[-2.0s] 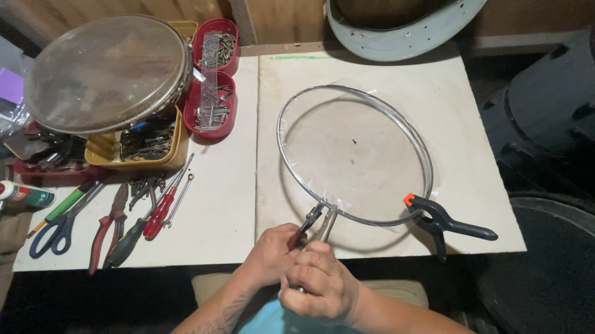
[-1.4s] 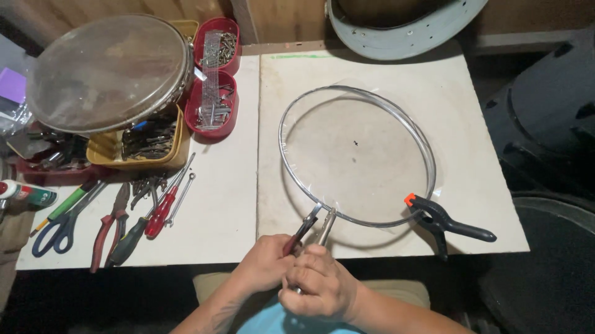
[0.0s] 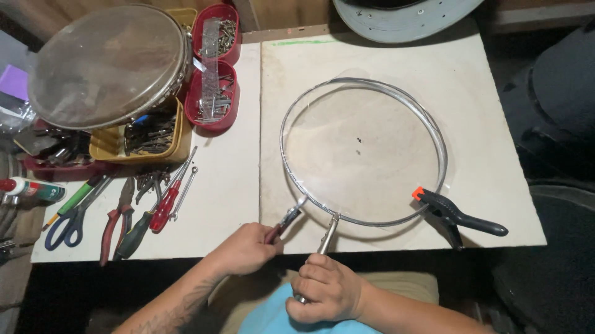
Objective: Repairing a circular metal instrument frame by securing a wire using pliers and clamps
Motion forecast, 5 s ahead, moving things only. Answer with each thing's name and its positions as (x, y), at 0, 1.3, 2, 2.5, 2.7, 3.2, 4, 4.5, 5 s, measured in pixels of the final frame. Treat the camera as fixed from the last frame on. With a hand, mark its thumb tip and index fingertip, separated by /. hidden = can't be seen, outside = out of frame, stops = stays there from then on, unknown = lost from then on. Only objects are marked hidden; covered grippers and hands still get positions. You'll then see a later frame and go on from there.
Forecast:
slip-joint pliers with dark red handles: (286, 221) (289, 218) (291, 228) (292, 226) (296, 229) (296, 228) (302, 235) (303, 233) (302, 230)
silver locking pliers: (325, 245) (339, 256) (319, 244) (320, 243) (320, 244) (321, 243) (322, 245) (326, 248) (339, 264)
left hand: (278, 249)/(268, 253) (274, 238)/(279, 242) (275, 255)/(284, 259) (282, 254)/(272, 259) (278, 258)/(280, 262) (281, 256)/(278, 262) (287, 260)/(278, 266) (288, 255)/(278, 260) (287, 252)/(290, 257)
right hand: (290, 293)/(295, 303) (299, 307)/(318, 315) (281, 294)/(287, 302) (282, 287)/(285, 298) (282, 289)/(285, 299) (282, 287)/(286, 299) (284, 286)/(286, 298) (288, 298)/(290, 308) (297, 313)/(320, 323)

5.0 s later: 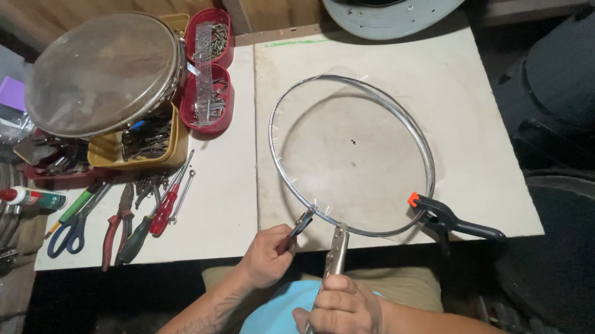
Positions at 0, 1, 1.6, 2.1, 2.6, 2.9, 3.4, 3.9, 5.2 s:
metal hoop with clear drumhead and attached spring clamp: (352, 155) (371, 138) (365, 129) (364, 129) (368, 128) (370, 129) (369, 128) (369, 129) (367, 135)
slip-joint pliers with dark red handles: (298, 227) (270, 205) (256, 199) stops
silver locking pliers: (336, 260) (329, 222) (308, 212) (296, 207) (311, 224) (321, 224) (329, 224) stops
left hand: (286, 250)/(288, 255) (255, 228)/(262, 217) (304, 239)/(304, 232) (291, 234)/(300, 226) (304, 259)/(314, 242) (313, 264)/(330, 230) (319, 263)/(337, 234) (320, 263)/(337, 240) (321, 262)/(336, 244)
right hand: (295, 309)/(318, 318) (291, 257)/(295, 267) (291, 260)/(291, 250) (350, 193)/(361, 191) (351, 186)/(366, 192) (354, 184)/(366, 193) (354, 178)/(367, 191) (355, 181)/(367, 194) (348, 192)/(351, 201)

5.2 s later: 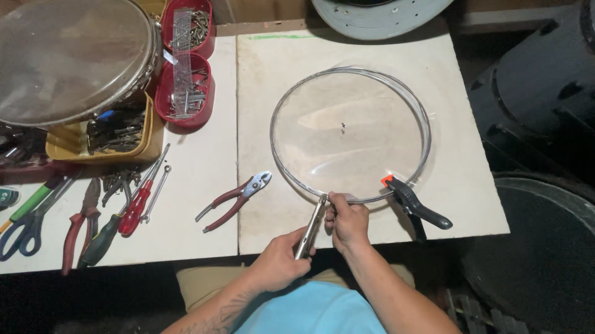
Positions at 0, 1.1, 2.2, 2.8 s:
left hand: (302, 263)/(318, 245) (305, 260)/(309, 256) (302, 261)/(312, 253) (303, 263)/(315, 253)

